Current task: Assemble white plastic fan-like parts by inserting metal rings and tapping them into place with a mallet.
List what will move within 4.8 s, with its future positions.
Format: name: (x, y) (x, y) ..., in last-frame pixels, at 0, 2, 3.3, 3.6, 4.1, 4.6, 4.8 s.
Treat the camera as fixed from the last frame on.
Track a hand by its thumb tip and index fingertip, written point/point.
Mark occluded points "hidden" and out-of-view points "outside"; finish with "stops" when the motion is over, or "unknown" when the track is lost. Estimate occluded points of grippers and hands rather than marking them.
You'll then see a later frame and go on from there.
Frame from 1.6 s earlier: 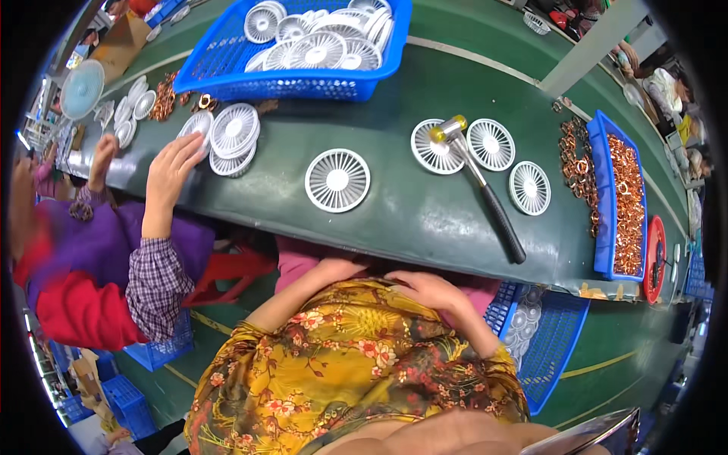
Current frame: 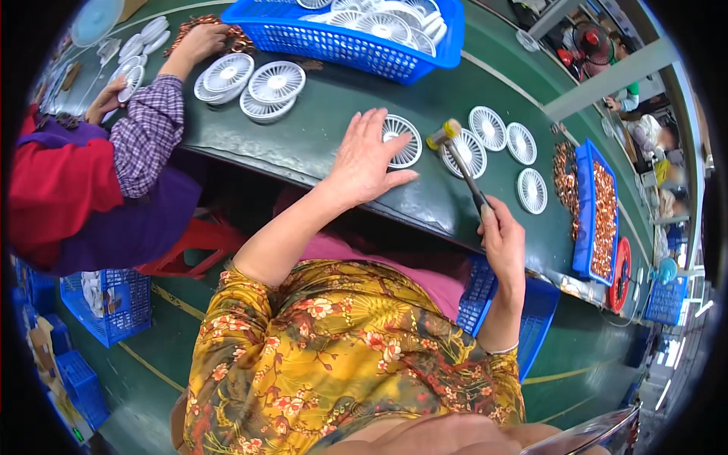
yellow-headed mallet: (466, 176) (446, 148) (449, 139) (431, 157) (431, 164) (457, 168) (457, 169)
white plastic fan grille: (397, 141) (457, 71) stops
white plastic fan grille: (276, 82) (387, 144) (460, 92) stops
white plastic fan grille: (266, 104) (266, 104) (370, 138) (381, 136) (424, 126) (443, 121) (443, 121)
white plastic fan grille: (227, 73) (227, 73) (227, 73) (227, 73) (270, 80) (302, 88) (322, 105)
left hand: (404, 168)/(406, 130) (396, 170)/(379, 99) (378, 164)/(362, 92) (381, 148)/(368, 92) (312, 91)/(300, 77) (329, 103)/(308, 69) (342, 124)/(317, 92)
right hand: (487, 209)/(484, 199) (472, 197)/(471, 172) (463, 194)/(461, 167) (456, 184)/(453, 166) (454, 191)/(453, 177) (476, 196)/(474, 184) (477, 197)/(474, 184)

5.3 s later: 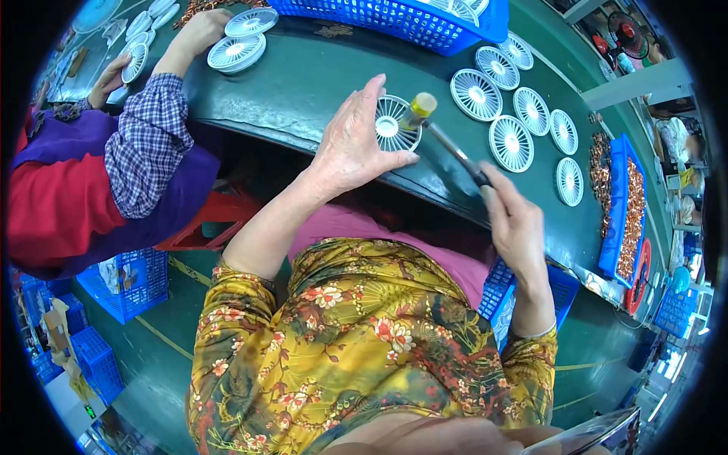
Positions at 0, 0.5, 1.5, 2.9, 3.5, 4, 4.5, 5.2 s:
yellow-headed mallet: (455, 151) (476, 130) (542, 193) (553, 70) (545, 116) (525, 166) (502, 167) (470, 181)
white plastic fan grille: (390, 125) (416, 122) (493, 144) hidden hidden hidden hidden hidden
white plastic fan grille: hidden hidden hidden hidden (304, 38) (410, 109) (440, 127) (458, 134)
white plastic fan grille: hidden hidden (270, 76) (270, 76) (270, 76) (270, 76) (270, 76) (290, 69)
left hand: (409, 155)/(382, 76) (400, 111)/(365, 46) (468, 187)/(491, 111) (499, 136)/(513, 121) (330, 60)/(305, 34) (413, 134)/(404, 124) (453, 161)/(446, 87) (320, 80)/(286, 55)
right hand: (488, 196)/(486, 171) (494, 175)/(494, 152) (540, 211)/(557, 223) (555, 93)/(560, 93) (554, 141)/(560, 134) (534, 204)/(536, 191) (525, 211)/(522, 182) (501, 209)/(495, 182)

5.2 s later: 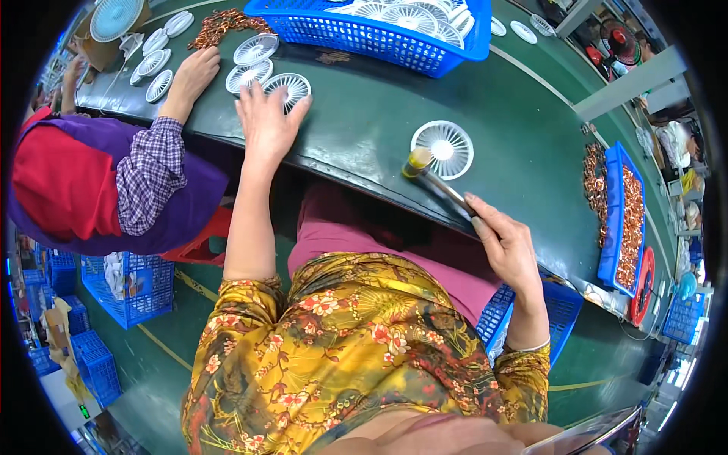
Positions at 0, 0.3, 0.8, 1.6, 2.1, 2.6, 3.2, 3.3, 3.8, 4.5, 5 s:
yellow-headed mallet: (450, 193) (525, 153) (452, 172) (504, 136) (401, 160) (431, 145) (395, 162) (427, 153) (438, 137) (452, 158) (442, 152)
white plastic fan grille: (441, 150) (520, 116) stops
white plastic fan grille: (286, 93) (394, 140) (422, 149) (480, 107) stops
white plastic fan grille: (248, 76) (248, 76) (248, 76) (376, 141) (374, 135) (376, 136) (392, 132) (422, 123) (458, 119) stops
white plastic fan grille: (256, 49) (256, 49) (256, 49) (256, 49) (256, 49) (256, 49) (250, 54) (253, 57) (343, 111) (373, 113) (367, 110)
left hand: (311, 103)/(281, 80) (406, 168)/(396, 120) (427, 176)/(407, 107) (388, 168)/(373, 111) (393, 169)/(357, 86) (395, 163)/(359, 79) (273, 61)/(244, 50) (276, 70)/(255, 64) (361, 131)/(329, 109) (391, 133)/(362, 81) (383, 128)/(357, 83)
right hand: (482, 219)/(476, 193) (530, 205)/(530, 175) (488, 201)/(482, 175) (512, 190)/(512, 160) (446, 186)/(434, 160) (457, 172)/(453, 153) (431, 184)/(422, 165) (454, 176)/(447, 159) (467, 164)/(458, 148) (479, 181)/(472, 163) (466, 180)/(462, 159)

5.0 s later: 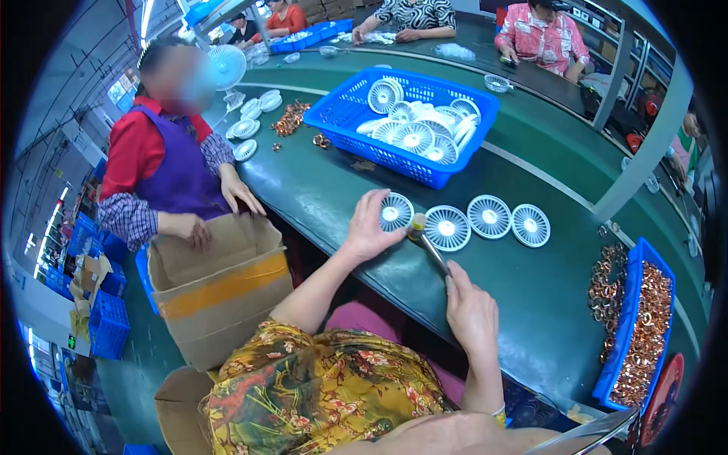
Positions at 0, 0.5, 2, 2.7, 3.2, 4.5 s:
yellow-headed mallet: (436, 255) (444, 257) (553, 256) (558, 259) stops
white plastic fan grille: (530, 225) (530, 225) (530, 225) (537, 232) (506, 205) hidden
white plastic fan grille: (446, 227) (446, 227) (446, 227) (446, 227) (448, 247) hidden
white plastic fan grille: (391, 213) (396, 213) (406, 229) (440, 224) (438, 259) (315, 290)
left hand: (401, 230)/(386, 190) (407, 229)/(389, 187) (416, 243)/(402, 203) (446, 225)/(441, 210) (442, 259)/(445, 244) (301, 289)/(316, 292)
right hand: (452, 281)/(454, 263) (459, 281)/(460, 263) (554, 283)/(561, 268) (534, 237)/(550, 216) (510, 214)/(517, 204) (457, 240)/(453, 239)

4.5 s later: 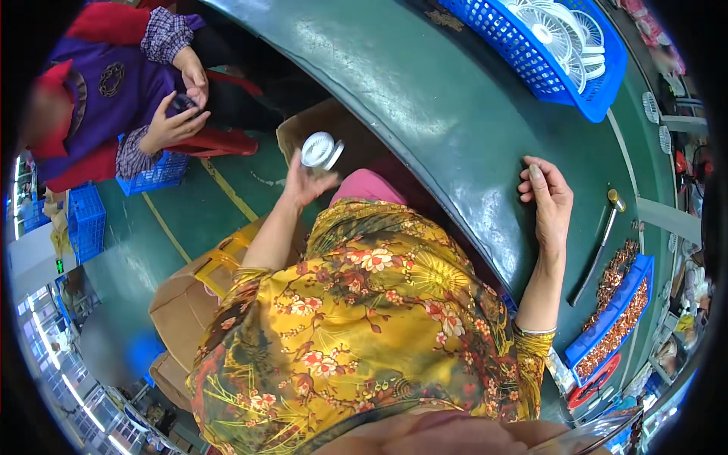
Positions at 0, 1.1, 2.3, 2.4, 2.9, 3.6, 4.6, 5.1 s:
white plastic fan grille: hidden hidden (487, 138) (494, 131) (528, 179) (545, 196) (523, 154) (523, 154)
white plastic fan grille: hidden hidden hidden hidden hidden hidden (571, 76) (583, 65)
copper ring: hidden hidden (568, 243) (568, 243) (573, 242) (554, 208) hidden hidden
copper ring: hidden hidden hidden hidden hidden hidden (610, 278) (605, 258)
left hand: (303, 150)/(319, 151) (525, 8)/outside (472, 172)/(500, 142) (493, 150)/(504, 128) (537, 158)/(537, 157) (533, 208)/(540, 185) (565, 86)/(572, 66) (579, 61)/(581, 47)
right hand: (533, 168)/(525, 159) (589, 233)/(593, 224) (585, 245)/(583, 240) (575, 239)/(577, 238) (562, 250)/(572, 250) (547, 207)/(561, 208) (607, 271)/(601, 278) (599, 263)/(603, 263)

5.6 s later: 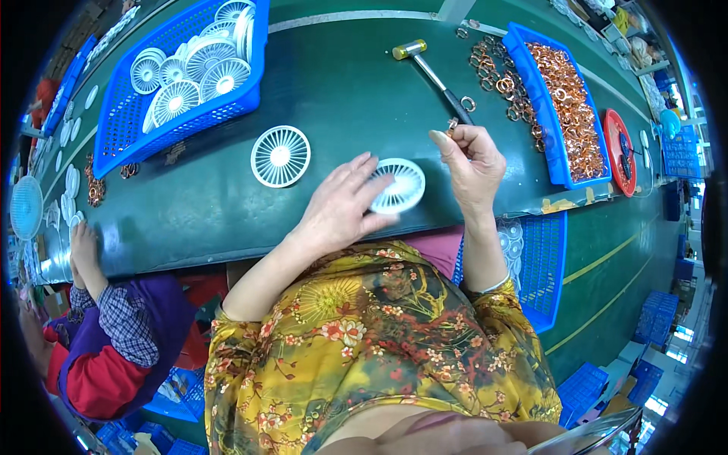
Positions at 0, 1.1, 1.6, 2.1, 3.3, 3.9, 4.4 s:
white plastic fan grille: (394, 187) (381, 151) (378, 160) (350, 156) (350, 156) hidden hidden
white plastic fan grille: hidden hidden hidden hidden (200, 38) (369, 140) (358, 140)
copper ring: hidden hidden hidden hidden (482, 97) (390, 147) (369, 139)
left hand: (388, 214)/(386, 173) (380, 176)/(362, 142) (381, 177)/(375, 141) (352, 163)/(355, 133) (186, 67)/(184, 43) (332, 132)/(347, 116) (355, 171)/(338, 133)
right hand: (434, 134)/(445, 137) (387, 157)/(389, 141) (470, 106)/(479, 84) (502, 107)/(510, 110) (485, 106)/(487, 99) (380, 165)/(394, 157) (363, 151)/(370, 129)

